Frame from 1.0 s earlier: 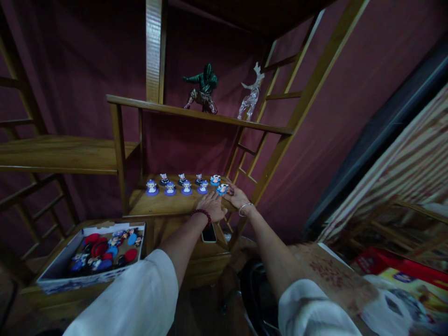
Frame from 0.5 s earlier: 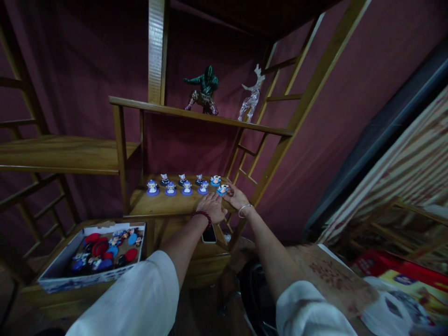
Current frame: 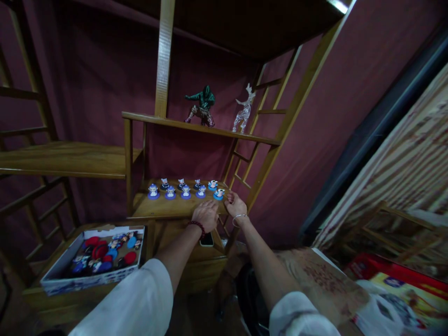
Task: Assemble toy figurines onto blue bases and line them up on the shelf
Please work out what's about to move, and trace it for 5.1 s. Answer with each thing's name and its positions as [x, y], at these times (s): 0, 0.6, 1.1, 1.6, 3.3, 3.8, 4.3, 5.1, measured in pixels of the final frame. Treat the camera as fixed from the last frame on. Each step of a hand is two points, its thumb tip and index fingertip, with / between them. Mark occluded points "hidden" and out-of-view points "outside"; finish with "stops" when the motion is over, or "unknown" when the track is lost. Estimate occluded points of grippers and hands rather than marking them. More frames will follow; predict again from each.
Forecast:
left hand: [218, 216]/[219, 205] [208, 237]/[215, 218] [172, 262]/[182, 251] [124, 295]/[138, 273] unknown
right hand: [226, 202]/[227, 193] [224, 213]/[220, 206] [193, 239]/[185, 235] [141, 268]/[131, 267] unknown

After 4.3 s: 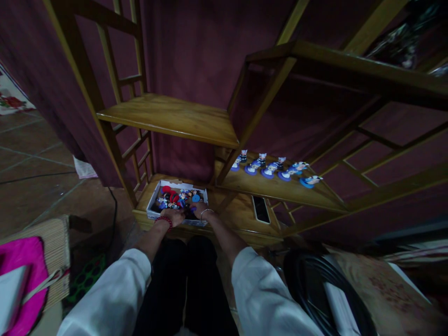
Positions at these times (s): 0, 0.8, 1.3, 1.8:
right hand: [196, 212]/[190, 208] [195, 206]/[190, 203] [193, 206]/[189, 204] [192, 205]/[186, 198]

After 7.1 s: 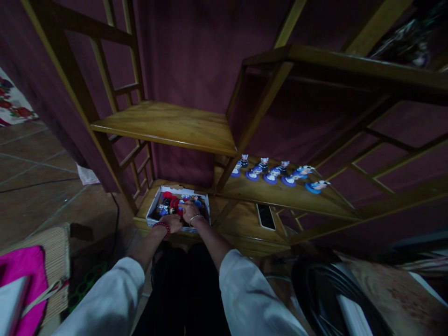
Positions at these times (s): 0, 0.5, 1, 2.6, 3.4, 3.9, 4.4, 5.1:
left hand: [182, 223]/[180, 226] [167, 217]/[164, 216] unknown
right hand: [184, 212]/[178, 206] [189, 214]/[185, 210] [188, 215]/[185, 212] [187, 214]/[184, 210] [186, 213]/[185, 208] [189, 212]/[188, 207] stops

